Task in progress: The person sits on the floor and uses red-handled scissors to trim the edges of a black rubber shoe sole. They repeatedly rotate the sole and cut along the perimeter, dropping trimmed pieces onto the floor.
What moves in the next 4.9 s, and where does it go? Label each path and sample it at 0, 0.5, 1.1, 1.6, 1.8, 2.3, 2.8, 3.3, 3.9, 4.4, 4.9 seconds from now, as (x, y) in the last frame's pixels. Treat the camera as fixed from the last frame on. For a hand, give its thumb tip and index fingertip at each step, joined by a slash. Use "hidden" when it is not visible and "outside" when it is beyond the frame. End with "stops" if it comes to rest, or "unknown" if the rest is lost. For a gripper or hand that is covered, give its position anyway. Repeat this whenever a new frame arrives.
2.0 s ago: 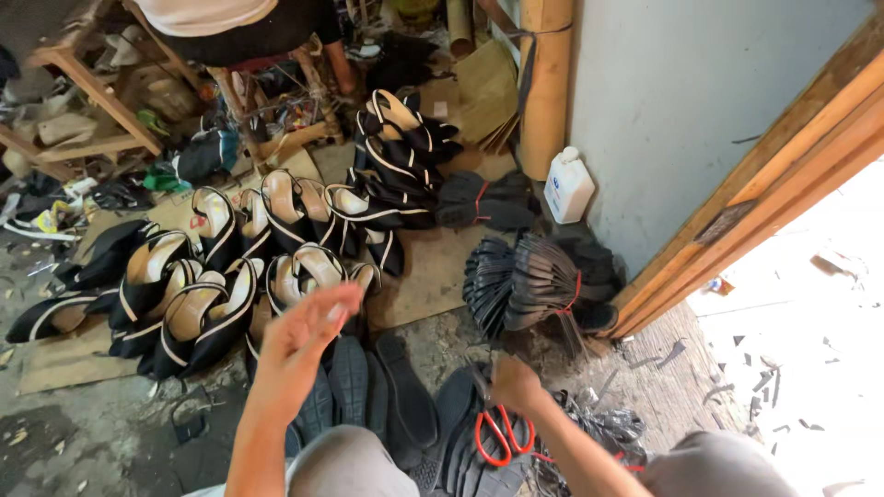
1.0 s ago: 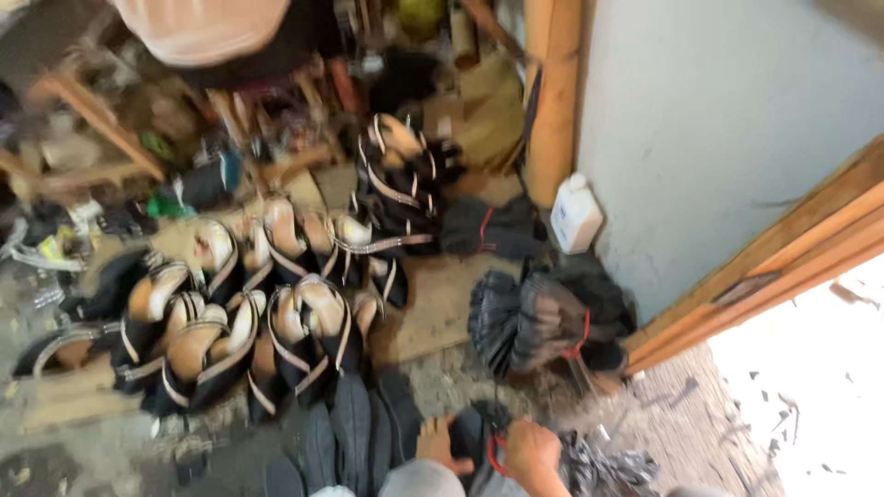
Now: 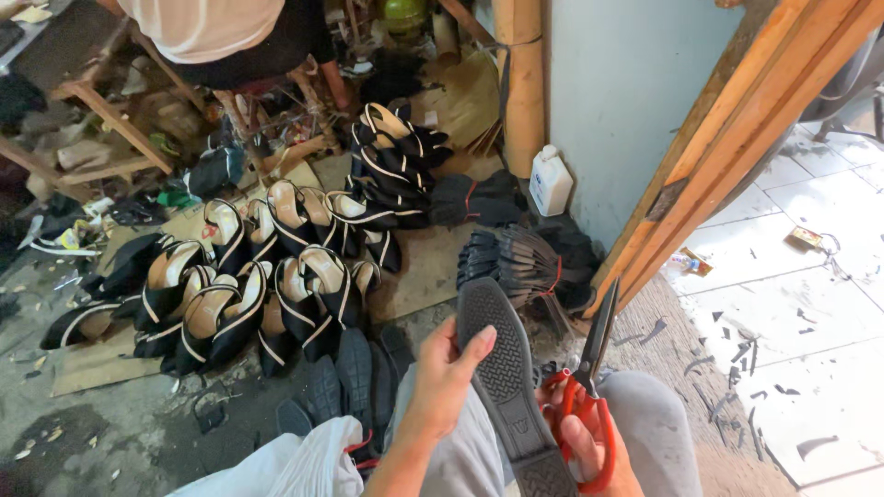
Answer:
red-handled scissors: (586, 387) (584, 399) (638, 350) (646, 362) (641, 358) (647, 354) (663, 356) (647, 353) (705, 383) (617, 368) (595, 399)
black rubber shoe sole: (511, 393) (511, 404) (567, 348) (570, 358) (564, 358) (568, 357) (582, 357) (573, 354) (608, 356) (547, 361) (492, 356)
black rubber shoe sole: (354, 376) (354, 376) (353, 355) (344, 358) (369, 365) (437, 386) (513, 410) (487, 364) stops
left hand: (488, 333)/(492, 323) (492, 376)/(501, 361) (377, 348)/(331, 340) (357, 350)/(328, 329) (460, 404)/(463, 375) (498, 486)/(508, 464) (484, 462)/(491, 444) (377, 344)/(375, 325) (551, 351)/(560, 331) (551, 361)/(555, 355) (482, 372)/(487, 361)
right hand: (563, 420)/(552, 392) (535, 433)/(553, 410) (586, 376)/(588, 360) (597, 388)/(592, 367) (586, 380)/(607, 370) (587, 372)/(608, 358) (603, 373)/(624, 361) (591, 373)/(614, 359) (621, 383)/(649, 370) (567, 394)/(585, 377) (550, 430)/(559, 412)

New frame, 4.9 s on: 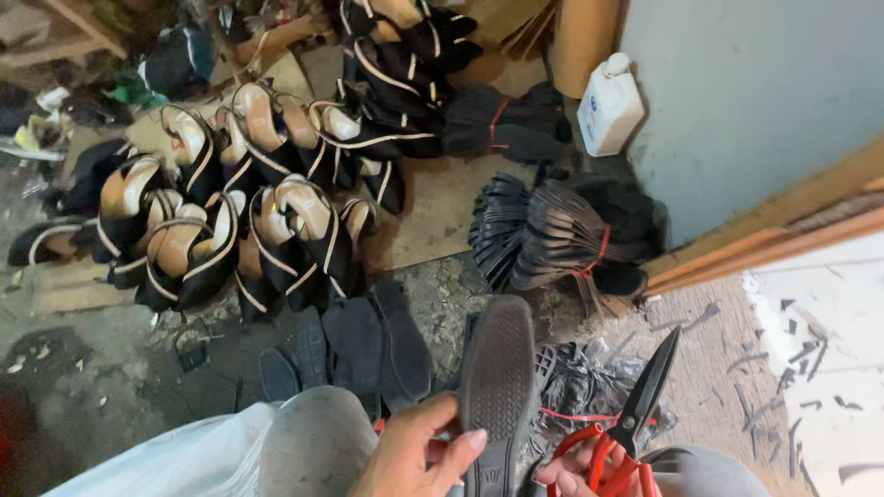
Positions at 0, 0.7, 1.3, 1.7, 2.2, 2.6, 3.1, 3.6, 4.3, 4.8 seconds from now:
red-handled scissors: (624, 435) (725, 448) (618, 394) (643, 445) outside outside outside outside outside outside
black rubber shoe sole: (496, 407) (448, 353) (409, 333) (469, 366) (514, 445) (482, 449) (462, 465) outside (560, 486) outside
left hand: (479, 437)/(489, 412) (432, 366)/(446, 346) (397, 352)/(409, 333) (451, 367)/(464, 358) (492, 467)/(508, 433) (453, 446)/(446, 371) (418, 432)/(434, 412) outside/(478, 480) (473, 492)/(489, 432) (489, 479)/(552, 456)
right hand: (560, 462)/(575, 441) (656, 469)/(672, 455) (567, 425)/(574, 418) (596, 474)/(611, 461) outside outside outside outside outside outside

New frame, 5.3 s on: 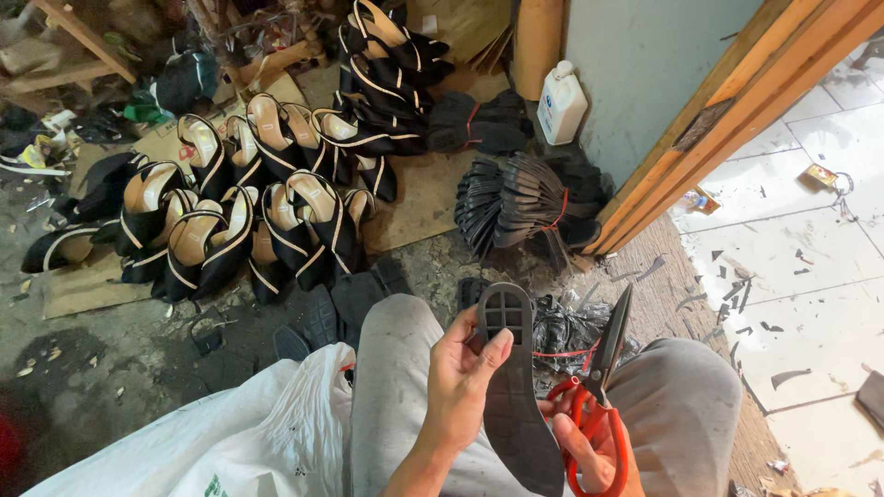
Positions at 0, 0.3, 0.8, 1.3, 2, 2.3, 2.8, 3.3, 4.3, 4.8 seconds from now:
red-handled scissors: (595, 391) (592, 388) (605, 375) (576, 369) (606, 377) (595, 398) (571, 407) (574, 360) (700, 330) (708, 342)
black rubber shoe sole: (517, 387) (511, 366) (475, 379) (488, 371) (471, 334) (487, 339) (473, 329) (498, 347) (405, 317) (371, 303)
left hand: (507, 338)/(505, 310) (511, 347)/(505, 316) (486, 361)/(486, 326) (491, 353)/(470, 317) (496, 371)/(477, 322) (496, 364)/(480, 327) (478, 363)/(465, 334) (480, 381)/(479, 341) (387, 308)/(390, 293) (484, 256)/(466, 226)
right hand: (561, 421)/(560, 406) (556, 411)/(564, 398) (590, 410)/(630, 365) (563, 405)/(603, 358) (589, 393)/(576, 395) (543, 433)/(559, 414) (553, 419)/(571, 405) (567, 389)/(593, 368) (689, 342)/(667, 339) (701, 354)/(668, 339)

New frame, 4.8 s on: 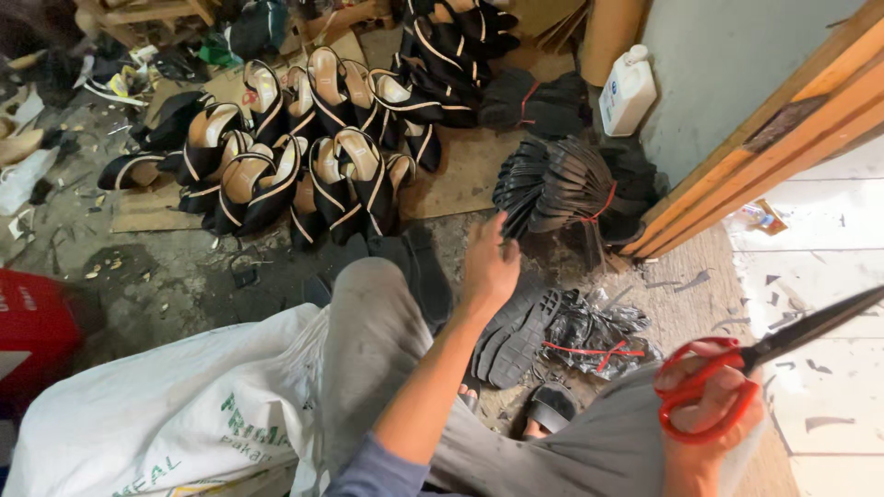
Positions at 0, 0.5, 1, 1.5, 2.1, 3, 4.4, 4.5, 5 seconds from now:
red-handled scissors: (743, 362) (710, 349) (650, 355) (667, 337) (626, 317) (628, 315) (575, 363) (577, 366) (599, 375)
black rubber shoe sole: (508, 318) (489, 302) (577, 270) (582, 286) (518, 276) (465, 271) (502, 336) (498, 339) (468, 366)
left hand: (516, 236)/(504, 203) (526, 290)/(521, 269) (577, 263)/(576, 249) (566, 286)/(568, 277) (498, 275)/(498, 261) (464, 279)/(469, 272) (496, 345)/(505, 313) (494, 344)/(506, 312) (463, 362)/(504, 314)
right hand: (733, 372)/(699, 352) (694, 358)/(676, 340) (636, 363)/(658, 359) (644, 363)/(679, 350) (617, 350)/(646, 327) (614, 344)/(641, 332) (565, 396)/(603, 367) (564, 398)/(603, 370) (597, 422)/(634, 378)

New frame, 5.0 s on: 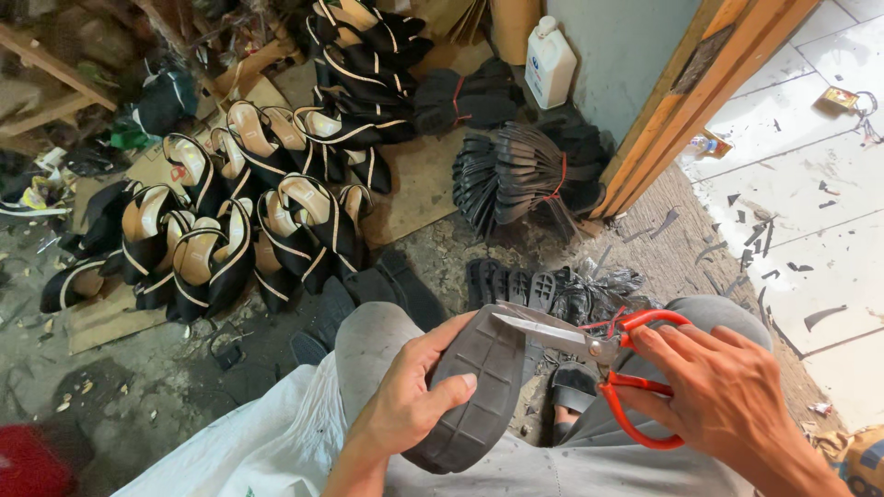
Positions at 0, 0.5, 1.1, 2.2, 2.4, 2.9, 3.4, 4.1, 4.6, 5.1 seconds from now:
red-handled scissors: (602, 348) (602, 347) (769, 295) (595, 342) (602, 342) (623, 357) (634, 363) (688, 328) (626, 315) (647, 303)
black rubber shoe sole: (474, 389) (475, 388) (618, 355) (497, 354) (491, 369) (493, 379) (500, 386) (472, 300) (541, 333) (560, 333)
left hand: (468, 383)/(494, 320) (473, 386)/(497, 319) (525, 418)/(531, 377) (518, 327)/(512, 322) (516, 330)/(511, 327) (524, 351)/(527, 338) (536, 367)/(541, 344) (415, 255)/(406, 229) (555, 386)/(551, 315) (568, 355)/(575, 327)
right hand: (615, 395)/(636, 341) (615, 387)/(640, 353) (707, 334)/(697, 306) (602, 383)/(628, 330) (609, 382)/(633, 332) (643, 403)/(660, 352) (653, 407)/(665, 356) (683, 356)/(693, 345) (627, 326)/(603, 327) (659, 312)/(620, 318)

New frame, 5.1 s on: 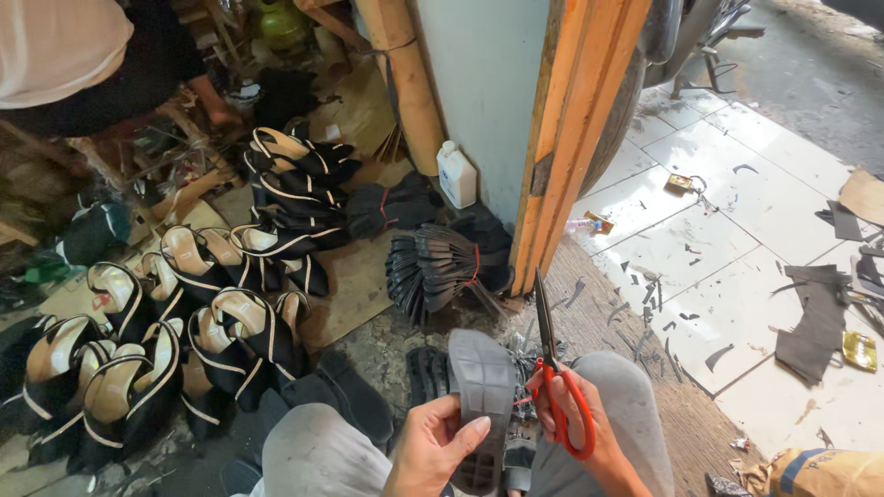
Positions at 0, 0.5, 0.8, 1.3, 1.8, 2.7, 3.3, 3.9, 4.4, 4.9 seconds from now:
red-handled scissors: (550, 367) (551, 366) (556, 368) (574, 348) (571, 348) (560, 376) (564, 377) (532, 409) (500, 414) (507, 413)
black rubber shoe sole: (482, 407) (462, 395) (425, 390) (243, 390) (304, 385) stops
black rubber shoe sole: (463, 404) (463, 404) (463, 404) (463, 404) (463, 404) (463, 404) (474, 363) (426, 390) (423, 413) (415, 442)
left hand: (487, 425)/(493, 399) (470, 430)/(447, 358) (424, 406)/(410, 349) (230, 393)/(223, 366) (259, 404)/(241, 387) (480, 390)/(447, 346) (488, 355)/(459, 332) (431, 377)/(432, 375) (428, 391)/(424, 371) (425, 409)/(427, 389)
right hand: (559, 373)/(533, 385) (559, 373)/(534, 383) (562, 375)/(536, 385) (585, 358)/(559, 371) (581, 359)/(555, 367) (562, 389)/(539, 387) (567, 391)/(544, 389) (528, 430)/(539, 412) (500, 450)/(522, 398) (515, 453)/(533, 404)

